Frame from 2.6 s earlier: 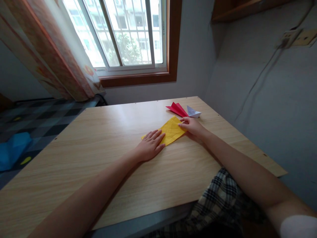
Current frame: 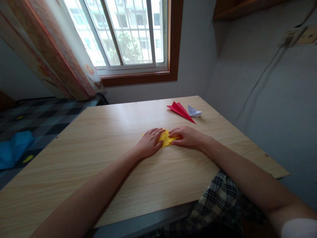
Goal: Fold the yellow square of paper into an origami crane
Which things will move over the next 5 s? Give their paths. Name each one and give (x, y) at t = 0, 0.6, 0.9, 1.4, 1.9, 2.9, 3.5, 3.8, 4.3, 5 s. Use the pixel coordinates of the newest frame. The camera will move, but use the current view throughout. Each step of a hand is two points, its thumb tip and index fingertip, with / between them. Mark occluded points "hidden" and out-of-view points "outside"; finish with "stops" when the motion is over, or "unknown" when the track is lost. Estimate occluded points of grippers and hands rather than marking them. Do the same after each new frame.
yellow origami paper: (166, 138) (166, 138) (164, 137) (166, 138) (161, 135) (161, 134) (160, 134) (155, 130) (160, 126) (176, 129)
left hand: (162, 141)/(165, 133) (164, 141)/(166, 135) (168, 143)/(164, 137) (167, 144)/(165, 134) (161, 139)/(157, 132) (162, 139)/(160, 131) (165, 141)/(165, 130) (160, 136)/(163, 132) (157, 126)/(159, 127) (167, 138)/(167, 149)
right hand: (174, 143)/(167, 140) (175, 142)/(169, 143) (174, 142)/(169, 145) (172, 138)/(166, 139) (175, 136)/(171, 137) (176, 131)/(180, 133) (171, 128)/(174, 131) (170, 129)/(169, 130) (171, 126)/(171, 129) (178, 118)/(176, 120)

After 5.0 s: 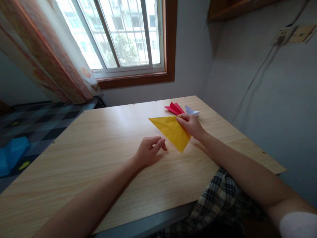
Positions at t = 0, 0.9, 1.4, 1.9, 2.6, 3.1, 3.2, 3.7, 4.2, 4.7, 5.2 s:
yellow origami paper: (174, 130) (182, 151) (173, 141) (172, 139) (166, 139) (165, 140) (166, 140) (166, 141) (165, 141) (165, 141) (165, 138)
left hand: (165, 139)/(165, 150) (168, 148)/(172, 146) (165, 145)/(162, 147) (165, 148)/(166, 138) (163, 147)/(163, 137) (163, 146)/(162, 137) (162, 147)/(162, 138) (162, 147)/(165, 137) (163, 146)/(165, 138) (164, 146)/(164, 136) (163, 145)/(163, 136)
right hand: (175, 119)/(174, 121) (174, 135)/(176, 135) (178, 134)/(180, 132) (181, 130)/(181, 129) (177, 134)/(172, 133) (177, 140)/(172, 140) (178, 141)/(172, 141) (176, 143)/(172, 143) (176, 142)/(168, 145) (171, 141)/(164, 140) (172, 140)/(167, 137)

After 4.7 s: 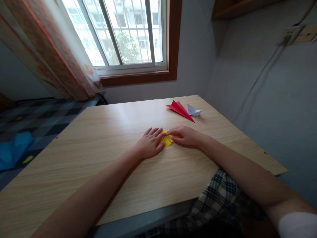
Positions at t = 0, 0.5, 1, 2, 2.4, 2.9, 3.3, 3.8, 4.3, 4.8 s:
yellow origami paper: (166, 139) (166, 136) (165, 134) (165, 137) (164, 138) (169, 139) (170, 128) (167, 129) stops
left hand: (165, 144)/(166, 134) (164, 143)/(164, 134) (162, 139)/(160, 132) (162, 138)/(163, 133) (160, 135)/(163, 131) (155, 132)/(161, 128) (162, 134)/(162, 120) (163, 138)/(160, 118) (158, 135)/(163, 124) (160, 132)/(163, 125)
right hand: (173, 139)/(165, 138) (174, 138)/(169, 135) (176, 132)/(175, 134) (172, 139)/(167, 133) (173, 135)/(167, 134) (176, 134)/(168, 131) (178, 125)/(171, 120) (175, 128)/(166, 120) (175, 128)/(167, 122) (176, 128)/(169, 125)

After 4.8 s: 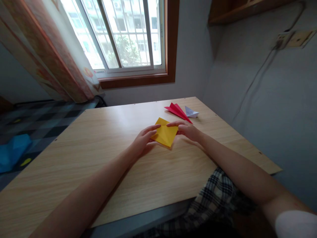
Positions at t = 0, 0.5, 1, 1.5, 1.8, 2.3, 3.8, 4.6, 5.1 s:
yellow origami paper: (165, 133) (165, 135) (167, 138) (168, 139) (167, 138) (168, 138) (169, 141) stops
left hand: (158, 134)/(161, 127) (159, 141)/(163, 129) (167, 146)/(165, 133) (169, 149)/(165, 135) (169, 149)/(168, 137) (169, 149)/(168, 137) (169, 151)/(169, 138) (168, 151)/(171, 137) (168, 147)/(169, 139)
right hand: (174, 129)/(167, 126) (171, 132)/(167, 129) (173, 134)/(165, 133) (173, 136)/(168, 132) (173, 136)/(169, 131) (175, 134)/(170, 133) (174, 135)/(171, 135) (172, 136)/(173, 133) (172, 136)/(173, 136)

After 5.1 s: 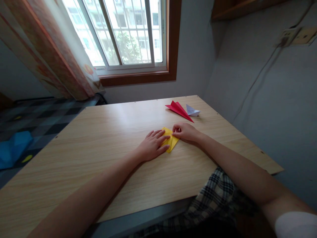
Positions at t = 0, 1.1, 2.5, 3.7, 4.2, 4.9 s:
left hand: (169, 146)/(170, 138) (172, 151)/(168, 134) (160, 137)/(166, 132) (159, 139)/(166, 136) stops
right hand: (173, 135)/(174, 134) (169, 144)/(173, 135) (173, 134)/(171, 133) (176, 131)/(172, 131) stops

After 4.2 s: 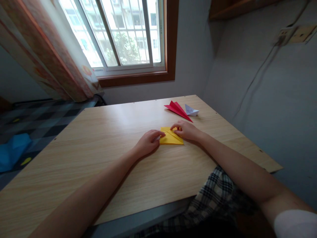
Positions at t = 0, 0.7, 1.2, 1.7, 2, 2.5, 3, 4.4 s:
left hand: (158, 139)/(165, 137) (158, 139)/(165, 137) (158, 141)/(165, 137) (159, 139)/(165, 138) (162, 137)/(163, 138) (161, 139)/(161, 139) (158, 137)/(159, 135) (168, 147)/(164, 139)
right hand: (175, 131)/(171, 131) (175, 131)/(171, 131) (175, 131)/(171, 131) (174, 131)/(171, 131) (172, 134)/(169, 133) (171, 138)/(168, 135) (170, 140)/(168, 137) (171, 140)/(167, 137)

